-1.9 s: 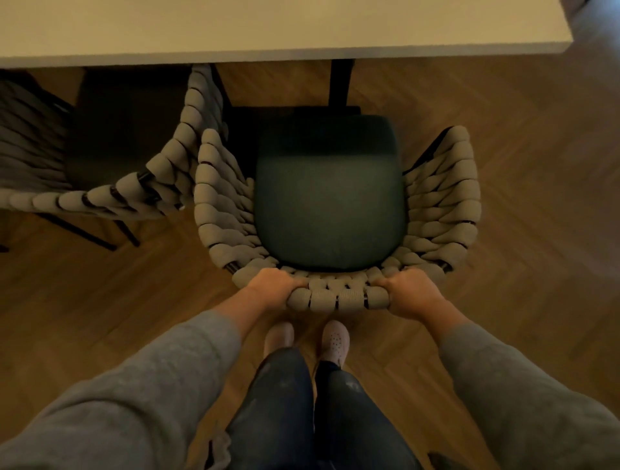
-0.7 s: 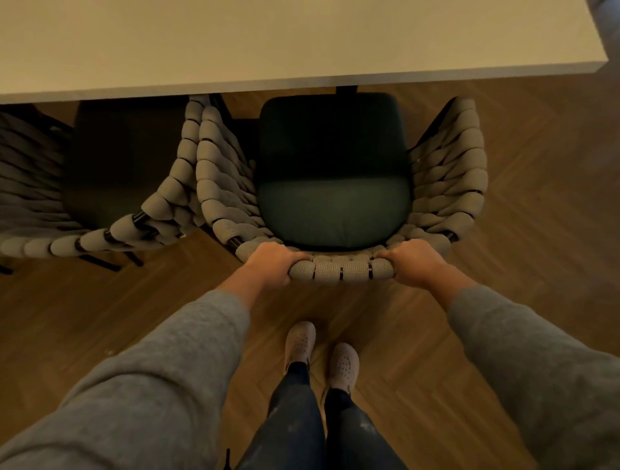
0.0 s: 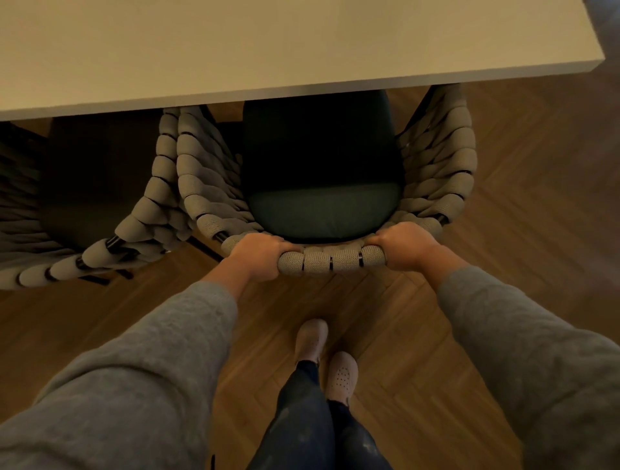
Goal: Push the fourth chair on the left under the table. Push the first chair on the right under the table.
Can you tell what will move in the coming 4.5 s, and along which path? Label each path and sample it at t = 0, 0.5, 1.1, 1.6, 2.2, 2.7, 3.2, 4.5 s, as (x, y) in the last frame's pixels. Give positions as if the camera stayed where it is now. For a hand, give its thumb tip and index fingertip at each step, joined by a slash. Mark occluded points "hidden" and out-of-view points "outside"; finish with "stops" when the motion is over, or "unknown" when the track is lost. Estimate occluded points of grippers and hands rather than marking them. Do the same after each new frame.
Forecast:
left hand: (289, 265)/(305, 245) (347, 255)/(325, 239) (566, 206)/(553, 183) outside (613, 2)/outside outside outside outside
right hand: (375, 255)/(361, 245) (380, 247)/(378, 213) outside outside outside outside outside outside

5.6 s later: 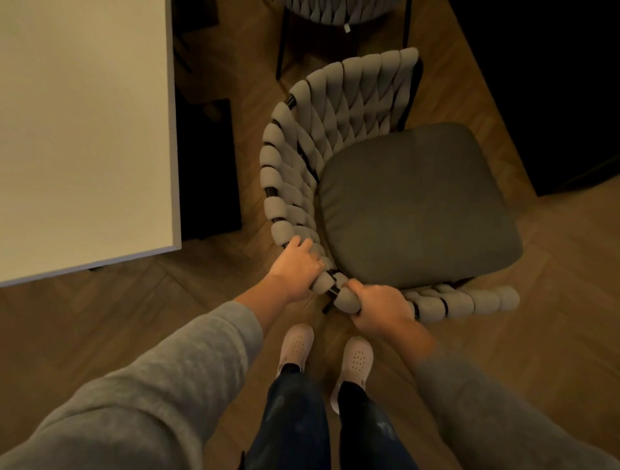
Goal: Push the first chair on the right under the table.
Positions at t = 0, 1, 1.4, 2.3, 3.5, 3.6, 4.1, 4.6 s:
woven chair with olive-grey seat: (392, 199) (412, 159) (411, 119) (412, 104) (429, 173) (412, 172) (351, 151) (303, 142)
left hand: (313, 281)/(319, 268) (325, 187)/(319, 182) (367, 161)/(360, 159) (362, 138)/(364, 136) (561, 234)/(543, 228) (552, 224)/(532, 216) (476, 155)/(459, 155) (415, 116)/(398, 117)
right hand: (347, 308)/(343, 280) (367, 228)/(368, 208) (425, 177)/(414, 165) (442, 159)/(432, 150) (611, 167)/(578, 176) (587, 148)/(556, 161) (473, 87)/(461, 98) (399, 50)/(387, 62)

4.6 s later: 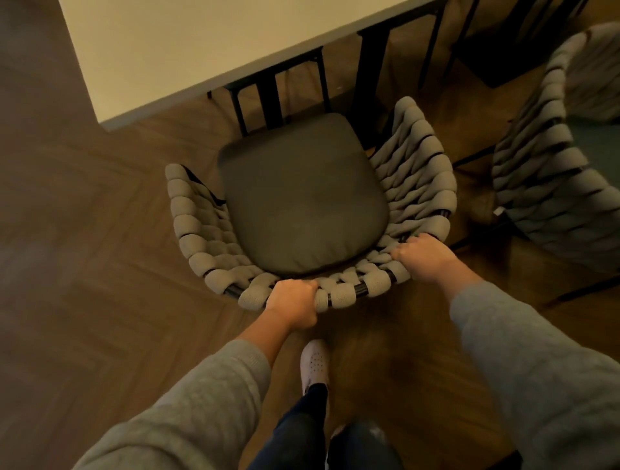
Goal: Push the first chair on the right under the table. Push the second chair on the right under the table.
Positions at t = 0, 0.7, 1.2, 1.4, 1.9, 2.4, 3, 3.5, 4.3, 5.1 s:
woven chair with olive-grey seat: (308, 205) (313, 193) (308, 185) (312, 173) (322, 171) (326, 169) (322, 134) (315, 129) (343, 119) (343, 119)
woven chair with green seat: (572, 160) (572, 160) (572, 160) (572, 160) (572, 160) (572, 160) (572, 160) (572, 160) (596, 160) (580, 186)
left hand: (315, 302)/(316, 284) (260, 261)/(214, 255) (245, 274)/(204, 287) (266, 250)/(228, 272) (357, 229)/(324, 223) (329, 247)/(335, 238) (310, 193)/(318, 187) (334, 195)/(326, 182) (512, 120)/(536, 106) (536, 95)/(543, 100)
right hand: (407, 262)/(393, 255) (418, 208)/(456, 195) (401, 203)/(414, 207) (413, 178)/(424, 182) (415, 193)/(440, 170) (431, 200)/(421, 200) (413, 154)/(401, 156) (405, 152)/(385, 137) (566, 144)/(616, 136) (533, 124)/(544, 125)

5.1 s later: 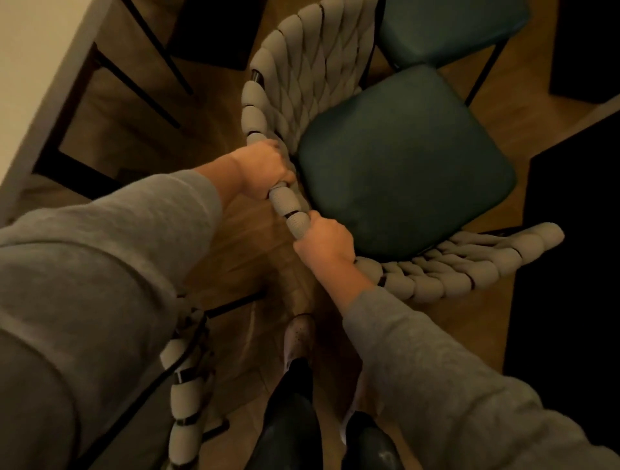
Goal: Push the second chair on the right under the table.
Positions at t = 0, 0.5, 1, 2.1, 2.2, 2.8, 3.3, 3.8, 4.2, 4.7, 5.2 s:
woven chair with green seat: (387, 170) (395, 205) (398, 254) (346, 226) (336, 220) (292, 194) (268, 169) (266, 166) (258, 158) (230, 163) (194, 157)
left hand: (272, 191)/(285, 184) (315, 299)/(323, 287) (385, 462)/(398, 421) (424, 397)/(406, 376) (428, 377)/(408, 359) (423, 266)/(405, 260) (397, 195)/(379, 194) (385, 186)/(370, 169) (369, 168)/(353, 152) (326, 180)/(312, 161) (267, 171)/(254, 156)
right hand: (297, 236)/(309, 218) (357, 345)/(356, 313) outside/(462, 429) (520, 349)/(497, 334) (514, 320)/(489, 308) (467, 179)/(443, 187) (419, 106)/(397, 119) (416, 94)/(397, 107) (404, 89)/(381, 102) (357, 88)/(341, 102) (299, 80)/(283, 94)

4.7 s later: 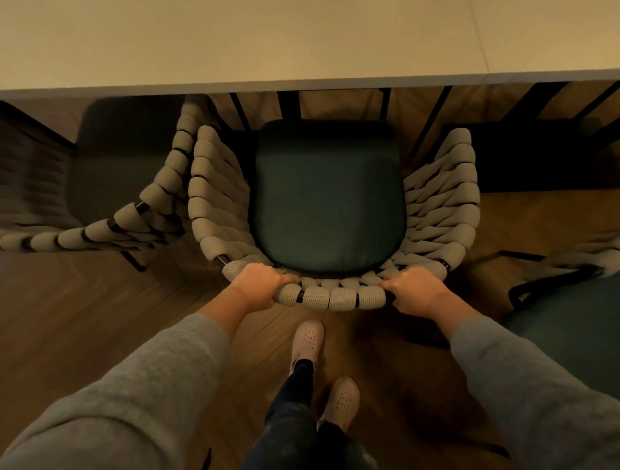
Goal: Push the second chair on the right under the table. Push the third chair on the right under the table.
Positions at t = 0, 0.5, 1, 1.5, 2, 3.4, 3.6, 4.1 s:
woven chair with green seat: (331, 208) (328, 178) (320, 180) (315, 177) stops
woven chair with green seat: (576, 320) (576, 320) (576, 320) (576, 320) (576, 320) outside outside outside
left hand: (280, 288)/(300, 273) (282, 237)/(296, 224) (279, 239)/(296, 225) (404, 226)/(389, 207) (559, 348)/(582, 323) outside outside outside
right hand: (390, 297)/(376, 286) (382, 242)/(368, 231) (375, 237)/(361, 224) (463, 268)/(490, 224) outside outside outside outside

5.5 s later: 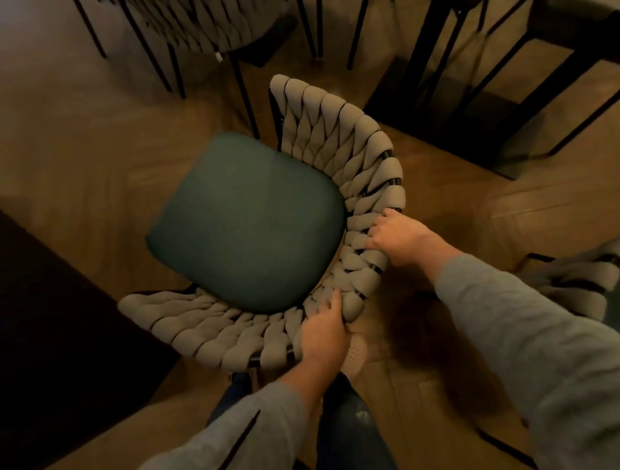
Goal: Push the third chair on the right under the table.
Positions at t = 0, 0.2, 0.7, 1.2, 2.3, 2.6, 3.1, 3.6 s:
woven chair with green seat: (266, 228) (270, 230) (315, 205) (347, 151) (338, 109) (337, 109) (345, 94) (349, 75)
left hand: (344, 320)/(334, 281) (349, 320)/(341, 286) (359, 307)/(366, 281) (307, 216)/(327, 205) (259, 80)/(251, 65) (233, 65)/(215, 70) (234, 61)/(224, 67) (269, 36)/(241, 13)
right hand: (383, 251)/(369, 245) (385, 253)/(375, 247) (420, 269)/(412, 262) (376, 223)/(377, 216) (367, 131)/(384, 122) (391, 136)/(430, 152) (419, 103)/(435, 103) (376, 85)/(415, 77)

